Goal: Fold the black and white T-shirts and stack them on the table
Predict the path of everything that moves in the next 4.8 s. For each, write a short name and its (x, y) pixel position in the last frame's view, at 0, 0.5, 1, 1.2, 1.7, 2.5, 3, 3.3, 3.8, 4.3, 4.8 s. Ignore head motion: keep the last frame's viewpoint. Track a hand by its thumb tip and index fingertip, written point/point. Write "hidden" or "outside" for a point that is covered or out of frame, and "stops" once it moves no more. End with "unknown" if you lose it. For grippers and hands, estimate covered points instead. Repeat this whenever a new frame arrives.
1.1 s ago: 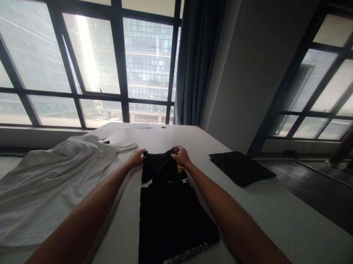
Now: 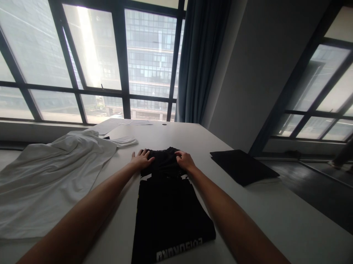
black T-shirt with white and yellow print: (167, 199) (168, 200) (168, 199) (168, 200) (168, 201) (165, 193) (163, 189) (164, 190) (164, 187) (162, 190) (162, 190)
left hand: (155, 158)/(152, 152) (167, 157)/(167, 155) (169, 154)/(168, 153) (164, 150)/(164, 150) (160, 152)/(157, 152) (157, 163)/(152, 154) (142, 196)/(154, 192) (132, 218)/(144, 207) (138, 203)/(142, 204) (142, 190)/(142, 170) (155, 192)/(158, 176)
right hand: (177, 157)/(174, 154) (178, 159)/(174, 154) (178, 160)/(174, 155) (178, 159)/(175, 155) (177, 157)/(177, 154) (159, 167)/(168, 157) (190, 182)/(181, 176) (198, 211)/(182, 195) (191, 195)/(188, 195) (180, 182)/(177, 173) (166, 184)/(166, 171)

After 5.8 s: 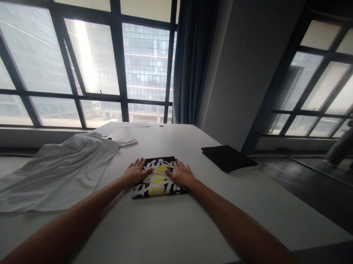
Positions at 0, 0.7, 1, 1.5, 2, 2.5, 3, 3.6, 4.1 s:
black T-shirt with white and yellow print: (159, 177) (163, 182) (176, 175) (179, 172) (222, 142) (225, 155) stops
white T-shirt: (65, 170) (65, 170) (65, 170) (65, 170) (65, 170) (65, 170) (65, 170) (63, 177) (61, 172)
left hand: (153, 169)/(145, 160) (142, 174)/(135, 165) (142, 177)/(138, 169) unknown
right hand: (165, 170)/(174, 162) (175, 166)/(176, 159) (185, 163)/(183, 157) (188, 163)/(186, 157) (231, 142)/(237, 138) (230, 150)/(242, 147) (214, 157)/(219, 153) (188, 161)/(189, 157) (183, 167)/(182, 160)

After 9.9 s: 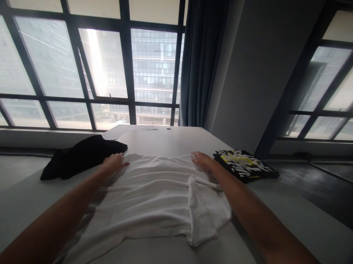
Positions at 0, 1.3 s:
white T-shirt: (154, 197) (146, 203)
left hand: (129, 165)/(124, 157) (127, 165)/(118, 170)
right hand: (190, 167)/(188, 159) (190, 188)/(183, 189)

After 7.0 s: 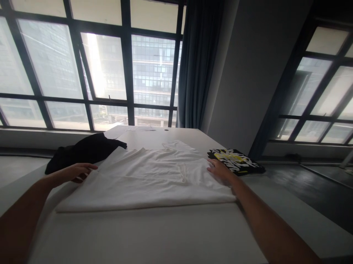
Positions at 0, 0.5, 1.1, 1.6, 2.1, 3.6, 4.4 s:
white T-shirt: (154, 180) (153, 177) (154, 176) (156, 177) (154, 176) (160, 176) (156, 190)
right hand: (208, 169)/(206, 161) (211, 158)/(207, 153) (208, 163)/(208, 153) (196, 164)/(197, 167) (194, 162)/(193, 162) (201, 164)/(204, 161) (191, 153)/(193, 152)

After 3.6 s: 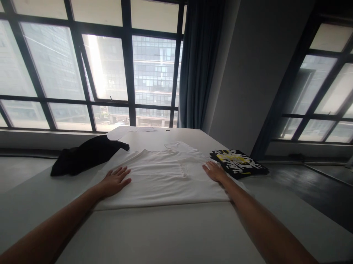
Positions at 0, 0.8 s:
white T-shirt: (163, 177) (159, 191)
left hand: (130, 179)/(130, 171) (123, 159)/(123, 157)
right hand: (203, 165)/(206, 162) (193, 154)/(195, 153)

